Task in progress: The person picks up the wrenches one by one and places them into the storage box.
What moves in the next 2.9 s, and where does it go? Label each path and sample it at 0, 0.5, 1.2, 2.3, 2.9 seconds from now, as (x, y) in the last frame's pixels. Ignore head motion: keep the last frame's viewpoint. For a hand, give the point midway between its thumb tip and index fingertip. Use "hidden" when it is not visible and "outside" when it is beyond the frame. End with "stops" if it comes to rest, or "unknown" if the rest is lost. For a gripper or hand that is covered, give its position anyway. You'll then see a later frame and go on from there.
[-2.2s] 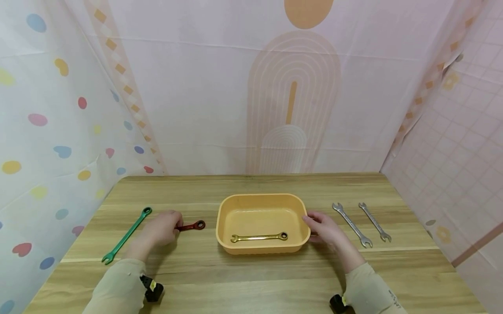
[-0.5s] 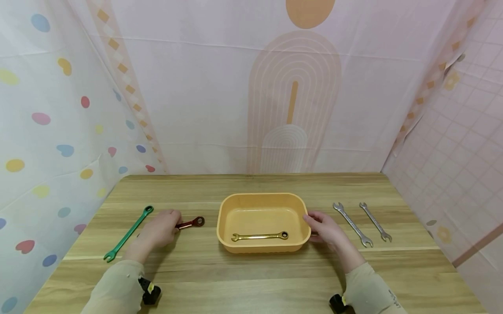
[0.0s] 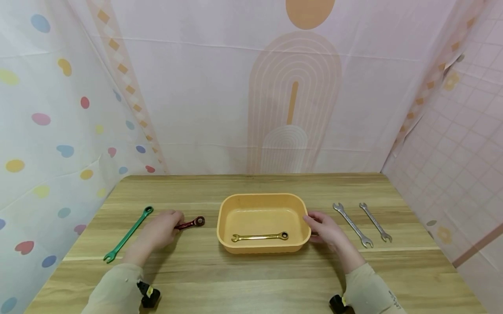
red wrench: (174, 229) (176, 229) (177, 226) (182, 220) (185, 216)
left hand: (170, 227) (171, 227) (174, 224) (180, 212) (184, 207)

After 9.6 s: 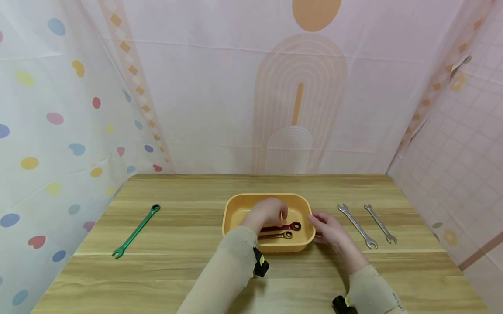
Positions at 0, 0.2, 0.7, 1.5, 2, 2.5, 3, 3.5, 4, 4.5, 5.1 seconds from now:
left hand: (271, 221) (271, 221) (273, 218) (278, 212) (280, 210) (268, 211) (255, 208) (239, 200) (229, 198) (216, 199) (202, 205)

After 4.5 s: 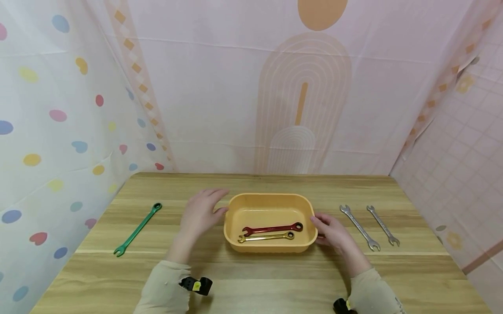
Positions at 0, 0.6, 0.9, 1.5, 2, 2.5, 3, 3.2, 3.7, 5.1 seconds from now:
left hand: (218, 198) (204, 204) (196, 206) (175, 207) (160, 207) (148, 207) (141, 213) (139, 214) (136, 217) (134, 223)

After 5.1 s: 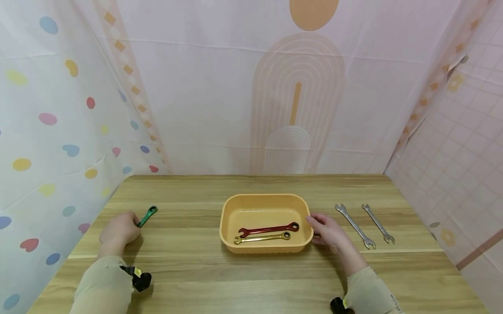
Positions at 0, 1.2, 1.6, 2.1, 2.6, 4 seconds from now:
green wrench: (134, 232) (136, 231) (137, 230) (140, 230) (154, 226) (186, 208)
left hand: (128, 226) (130, 227) (133, 223) (137, 224) (151, 220) (183, 201)

